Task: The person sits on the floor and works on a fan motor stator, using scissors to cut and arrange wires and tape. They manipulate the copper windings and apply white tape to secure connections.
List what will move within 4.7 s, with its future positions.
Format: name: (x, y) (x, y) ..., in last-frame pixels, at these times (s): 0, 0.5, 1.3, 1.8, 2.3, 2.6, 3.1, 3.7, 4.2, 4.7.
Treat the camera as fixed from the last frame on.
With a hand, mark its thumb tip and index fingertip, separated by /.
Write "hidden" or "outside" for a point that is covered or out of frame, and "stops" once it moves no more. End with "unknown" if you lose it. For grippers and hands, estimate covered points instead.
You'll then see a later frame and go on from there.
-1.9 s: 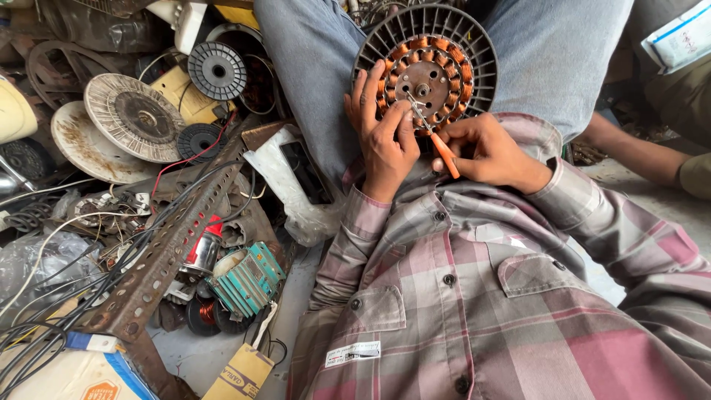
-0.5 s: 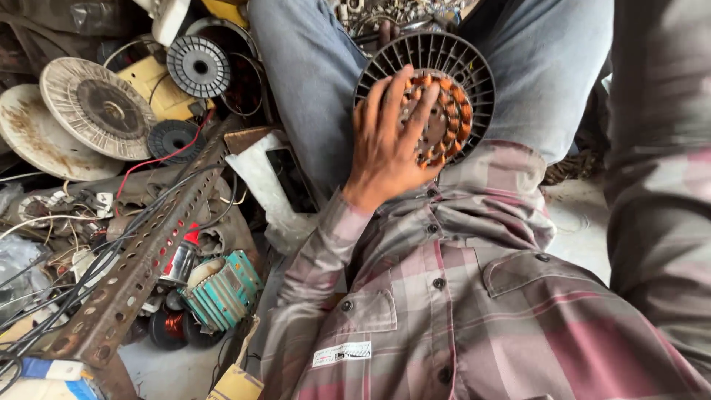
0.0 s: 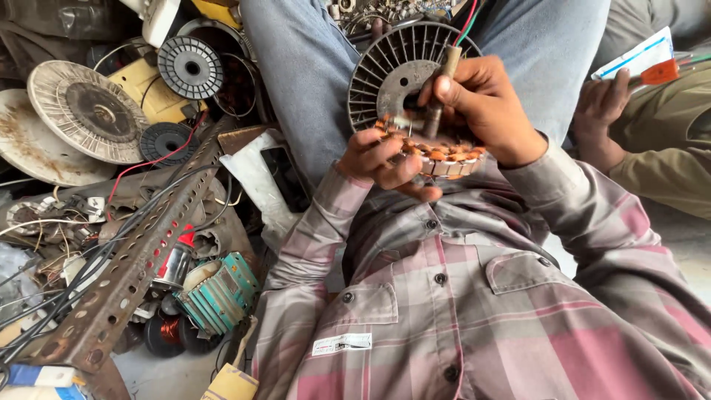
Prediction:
fan motor stator with copper windings: (431, 150) (421, 106) (408, 104) (412, 104) (409, 114) (412, 109) (429, 101) (424, 107) (427, 107) (420, 102)
orange-handled scissors: hidden hidden hidden hidden hidden hidden outside (523, 30) (476, 128) (470, 114)
left hand: (434, 160)/(434, 194) (400, 133)/(352, 92) (364, 115)/(325, 87) (435, 129)/(437, 102) (361, 97)/(369, 89) (425, 119)/(421, 98) (425, 97)/(422, 93) (422, 97)/(425, 96) (449, 93)/(447, 92) (445, 89)/(450, 83)
right hand: (449, 92)/(433, 107) (439, 131)/(435, 105) (439, 116)/(418, 119) (451, 131)/(437, 124) (486, 102)/(493, 96) (429, 100)/(437, 94) outside (507, 61)/(518, 17) (472, 162)/(475, 125) (476, 140)/(477, 117)

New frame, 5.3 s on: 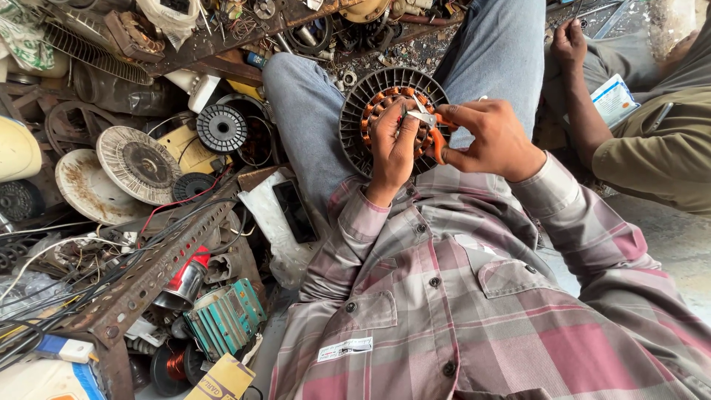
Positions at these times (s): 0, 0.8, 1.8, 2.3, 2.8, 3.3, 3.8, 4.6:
orange-handled scissors: (432, 126) (432, 127) (482, 115) (434, 139) stops
left hand: (414, 110)/(424, 111) (411, 111)/(423, 115) (296, 63)/(270, 45) (406, 109)/(400, 100) (407, 114)/(403, 109) stops
right hand: (442, 147)/(437, 110) (439, 151)/(437, 114) (467, 140)/(475, 123) (435, 161)/(439, 137) (437, 162)/(438, 149) (434, 163)/(430, 145) stops

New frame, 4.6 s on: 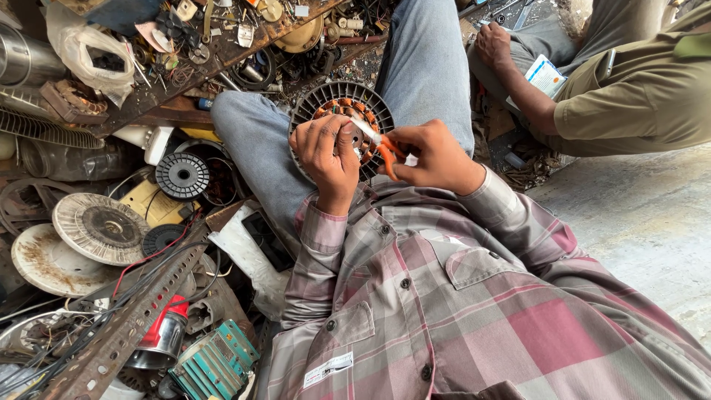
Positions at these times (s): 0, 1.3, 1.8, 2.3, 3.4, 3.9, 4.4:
orange-handled scissors: (382, 143) (383, 132) (377, 130) (384, 126) (382, 140) (398, 130) (379, 120)
left hand: (349, 121)/(346, 117) (363, 117)/(358, 112) (362, 118)/(362, 114) (364, 118)/(363, 118) (346, 111)/(331, 89) (347, 113)/(325, 88) (353, 113)/(320, 86)
right hand: (392, 167)/(385, 147) (395, 155)/(385, 134) (385, 152)/(380, 122) (395, 146)/(393, 129) (388, 169)/(388, 145) (395, 150)/(387, 131) (395, 141)/(390, 121)

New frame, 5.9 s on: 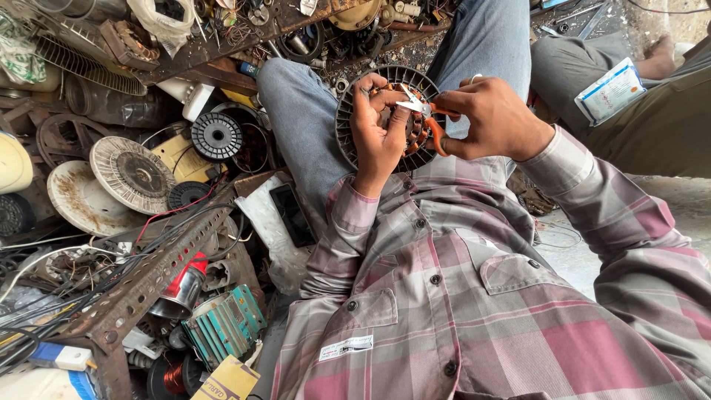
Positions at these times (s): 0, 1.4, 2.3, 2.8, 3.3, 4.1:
orange-handled scissors: (429, 114) (463, 70) hidden hidden hidden hidden
left hand: (409, 102)/(388, 83) (400, 102)/(383, 80) (409, 148)/(398, 117) (401, 133)/(398, 124) (401, 123)/(398, 118) (420, 106)/(416, 97)
right hand: (441, 136)/(439, 112) (450, 105)/(453, 89) unknown

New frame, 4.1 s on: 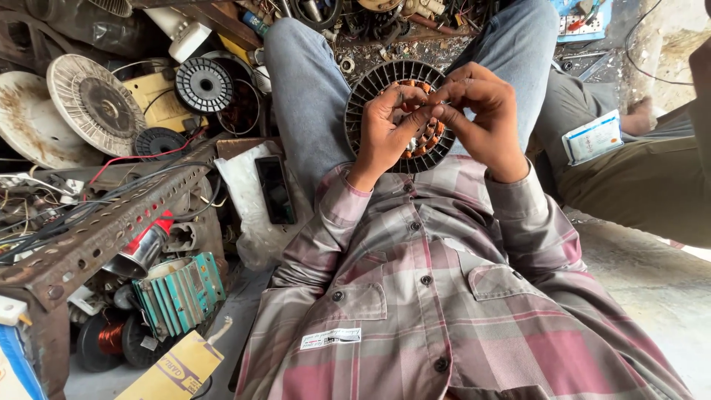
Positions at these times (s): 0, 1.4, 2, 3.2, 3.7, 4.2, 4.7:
white and blue plastic packet: (592, 138) (592, 138) (592, 138) (592, 138) (605, 132) (622, 132) (584, 107)
left hand: (432, 111)/(429, 101) (437, 107)/(433, 92) (367, 95)/(377, 62) (323, 119)/(316, 107) (214, 134)/(222, 142) (222, 138)/(224, 145) (283, 83)/(276, 78)
right hand: (433, 113)/(438, 102) (462, 84)/(468, 74) (509, 127)/(519, 125) (563, 123)/(570, 116) (547, 130)/(580, 103) (587, 125)/(594, 122) (627, 125)/(654, 128)

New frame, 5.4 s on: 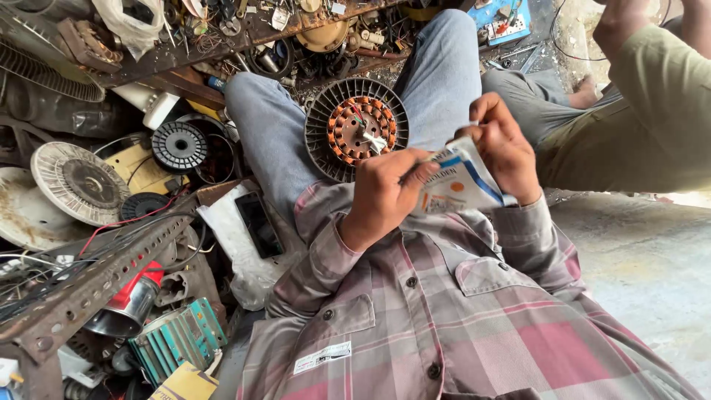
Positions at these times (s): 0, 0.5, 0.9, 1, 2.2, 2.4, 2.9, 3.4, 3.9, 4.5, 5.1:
white and blue plastic packet: (459, 181) (411, 163) (406, 175) (405, 171) (410, 186) (389, 179) (374, 174) (387, 226) (420, 183) (409, 187) (421, 205)
left hand: (441, 162)/(431, 155) (376, 146)/(376, 150) (390, 162)/(376, 164) (383, 161)/(373, 163) (386, 171)/(378, 175) (352, 163)/(353, 170) (322, 166)/(337, 173) (408, 181)/(401, 127) (410, 169)/(388, 185) (408, 182)/(395, 181) (421, 185)/(413, 182)
right hand: (500, 142)/(483, 128) (462, 150)/(461, 141) (440, 131)/(429, 152) (446, 131)/(426, 146) (458, 180)/(414, 170) (433, 198)/(423, 167) (431, 155)/(420, 158) (415, 184)/(411, 178) (462, 155)/(443, 137) (422, 164)/(417, 178) (431, 161)/(427, 182)

